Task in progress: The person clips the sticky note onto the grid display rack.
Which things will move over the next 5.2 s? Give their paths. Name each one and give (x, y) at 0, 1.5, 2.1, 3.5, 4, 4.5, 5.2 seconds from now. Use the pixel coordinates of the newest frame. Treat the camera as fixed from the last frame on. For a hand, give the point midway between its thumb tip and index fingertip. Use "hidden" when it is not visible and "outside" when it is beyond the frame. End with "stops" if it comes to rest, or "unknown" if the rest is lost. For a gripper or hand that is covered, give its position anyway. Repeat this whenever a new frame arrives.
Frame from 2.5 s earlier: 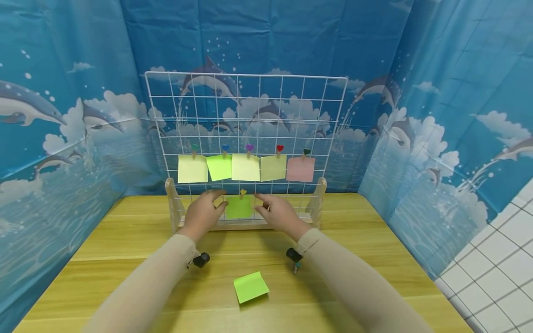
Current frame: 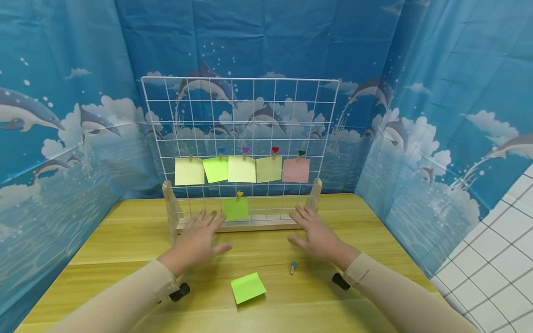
right hand: (297, 226) (305, 247) (302, 257) (301, 270) stops

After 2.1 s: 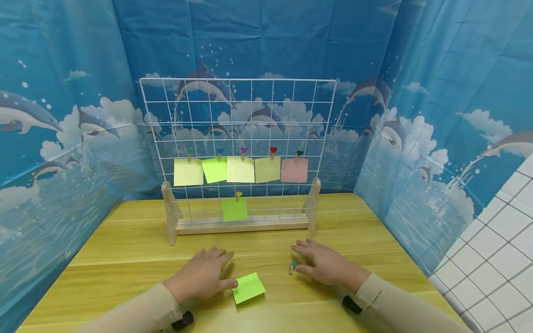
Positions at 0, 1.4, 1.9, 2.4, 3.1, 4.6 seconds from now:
green sticky note: (248, 289) (249, 291) (249, 292) (250, 291) (249, 292) (250, 275)
left hand: (244, 269) (243, 290) (243, 292) (246, 292) (249, 291) (253, 262)
right hand: (301, 257) (300, 270) (299, 270) (298, 268) (297, 268) (304, 267)

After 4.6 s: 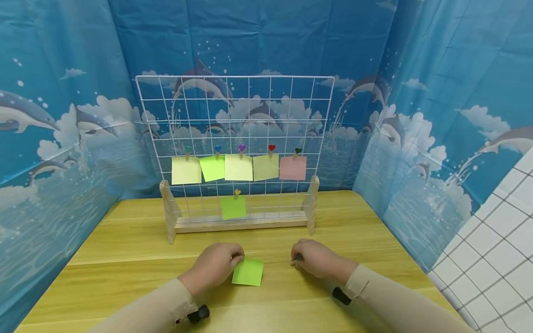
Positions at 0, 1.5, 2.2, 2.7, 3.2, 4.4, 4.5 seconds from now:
green sticky note: (248, 273) (261, 221) (257, 211) (258, 208) stops
teal heart wooden clip: (294, 262) (295, 238) (291, 231) (287, 226) (278, 213) (265, 195) (264, 195)
left hand: (252, 259) (262, 209) (259, 200) stops
right hand: (302, 264) (302, 237) (298, 231) (295, 224) (287, 212) (273, 193) (273, 193)

